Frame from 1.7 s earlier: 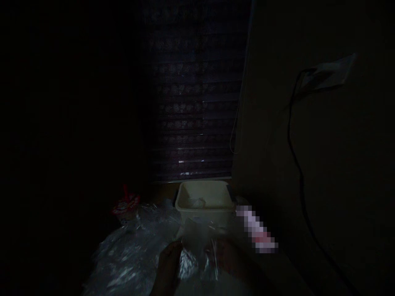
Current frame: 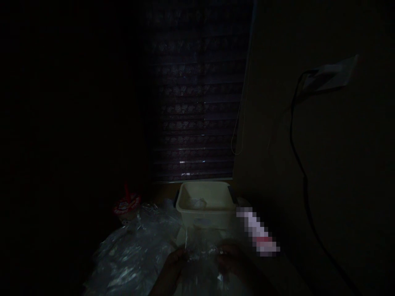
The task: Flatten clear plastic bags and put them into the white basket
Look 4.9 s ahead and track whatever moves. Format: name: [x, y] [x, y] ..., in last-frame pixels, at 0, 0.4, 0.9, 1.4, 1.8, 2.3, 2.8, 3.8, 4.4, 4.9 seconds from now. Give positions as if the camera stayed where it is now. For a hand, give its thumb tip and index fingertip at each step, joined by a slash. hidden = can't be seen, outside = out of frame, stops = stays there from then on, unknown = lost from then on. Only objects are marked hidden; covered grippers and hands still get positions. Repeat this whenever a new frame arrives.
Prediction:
clear plastic bag: [202, 261] [204, 260] [204, 267] [207, 263] [209, 262] [203, 262] [203, 264] [207, 262] [207, 263] [211, 263]
left hand: [193, 255]/[196, 252] [189, 253]/[193, 250] [189, 256]/[190, 263] [190, 258]/[192, 253] [198, 269]/[201, 249] [199, 272]/[200, 248] [198, 275]/[200, 250] [198, 271]/[197, 249] [197, 266]/[193, 245] [209, 265]/[213, 248]
right hand: [216, 255]/[219, 262] [218, 249]/[223, 266] [221, 252]/[222, 258] [221, 253]/[218, 245] [223, 252]/[219, 243] [205, 258]/[199, 240] [196, 275]/[196, 248] [213, 266]/[215, 244] stops

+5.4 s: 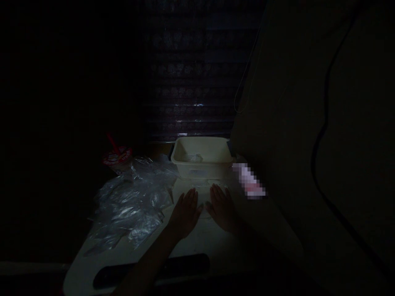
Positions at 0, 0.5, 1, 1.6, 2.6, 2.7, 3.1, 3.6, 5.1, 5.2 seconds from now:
clear plastic bag: [203, 204] [201, 203] [201, 204] [201, 204] [202, 203] [204, 206] [212, 189] [192, 140] [199, 143] [200, 144]
left hand: [200, 210]/[198, 195] [193, 210]/[193, 196] [193, 210]/[193, 195] [193, 210]/[193, 195] [190, 205]/[191, 190] [190, 201]/[192, 188] [203, 189]/[191, 194] [189, 136]/[190, 147] [192, 139]/[197, 139] [192, 139]/[196, 138]
right hand: [207, 204]/[209, 190] [207, 204]/[209, 190] [207, 205]/[210, 190] [208, 204]/[209, 191] [210, 199]/[209, 198] [209, 198]/[208, 197] [207, 180]/[202, 178] [204, 136]/[196, 140] [205, 141]/[205, 149] [206, 140]/[205, 148]

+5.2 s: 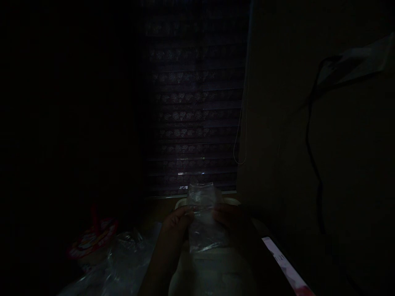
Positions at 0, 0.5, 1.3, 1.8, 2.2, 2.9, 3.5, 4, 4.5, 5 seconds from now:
clear plastic bag: [206, 218] [208, 228] [207, 219] [207, 220] [208, 222] [206, 225] [204, 220] [206, 229] [208, 239] [201, 232]
left hand: [195, 213]/[201, 209] [192, 216]/[197, 214] [192, 207]/[195, 208] [192, 208]/[196, 209] [191, 208]/[195, 213] [190, 206]/[191, 216] [193, 207]/[195, 213] [197, 212]/[199, 213] [200, 217]/[204, 218] [190, 211]/[192, 213]
right hand: [213, 213]/[212, 224] [218, 215]/[211, 212] [215, 205]/[214, 193] [216, 205]/[212, 206] [217, 199]/[216, 216] [223, 205]/[214, 207] [222, 203]/[216, 201] [210, 214]/[208, 214] [208, 217]/[206, 220] [208, 220]/[207, 221]

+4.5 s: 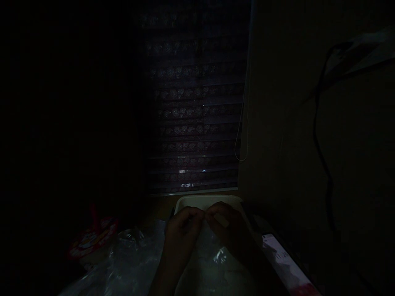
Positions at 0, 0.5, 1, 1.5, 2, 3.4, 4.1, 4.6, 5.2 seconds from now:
clear plastic bag: [209, 238] [201, 231] [201, 230] [204, 230] [209, 234] [206, 232] [207, 234] [203, 222] [203, 226]
left hand: [200, 216]/[204, 217] [190, 210]/[192, 213] [191, 214]/[193, 215] [196, 217]/[201, 219] [202, 219]/[207, 225] [202, 222]/[200, 234] [203, 223]/[203, 227] [194, 215]/[192, 220] [197, 218]/[194, 225]
right hand: [209, 216]/[207, 219] [208, 218]/[207, 220] [212, 217]/[208, 211] [211, 215]/[207, 212] [211, 212]/[209, 217] [214, 211]/[211, 209] [211, 215]/[209, 221] [218, 206]/[215, 217] [211, 214]/[210, 221]

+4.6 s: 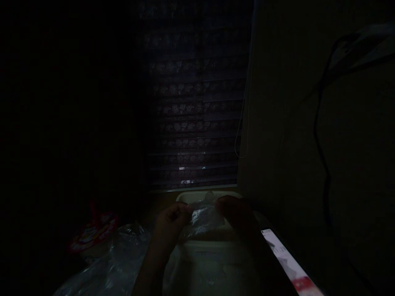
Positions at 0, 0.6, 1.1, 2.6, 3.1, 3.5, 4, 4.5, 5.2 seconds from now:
clear plastic bag: [203, 217] [203, 221] [203, 224] [196, 219] [196, 221] [196, 221] [197, 220] [193, 220] [198, 222]
left hand: [194, 210]/[192, 215] [197, 213]/[194, 220] [197, 211]/[199, 215] [172, 211]/[175, 207] [172, 211]/[176, 207] [172, 212]/[176, 207] [173, 211]/[176, 206] [171, 209]/[174, 205] outside/[132, 284]
right hand: [217, 202]/[215, 212] [211, 210]/[210, 217] [207, 218]/[210, 227] [195, 211]/[196, 215] [194, 209]/[194, 210] [197, 210]/[198, 208] [198, 221]/[195, 214] [195, 216]/[192, 213] [178, 283]/[168, 278]

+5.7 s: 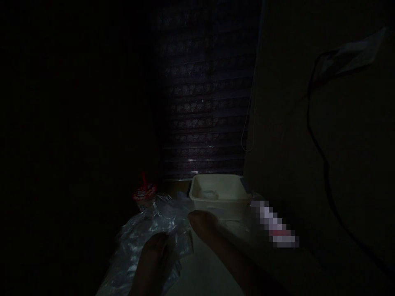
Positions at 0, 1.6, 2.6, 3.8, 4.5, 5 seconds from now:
clear plastic bag: [175, 230] [220, 241] [223, 266] [223, 266] [223, 270] [225, 272]
left hand: [166, 245]/[171, 236] [205, 223]/[206, 229] [200, 283]/[209, 274] outside outside [210, 282]/[204, 255]
right hand: [192, 219]/[190, 223] [231, 217]/[234, 226] outside [274, 282]/[266, 267] outside/[241, 281] outside/[236, 283]

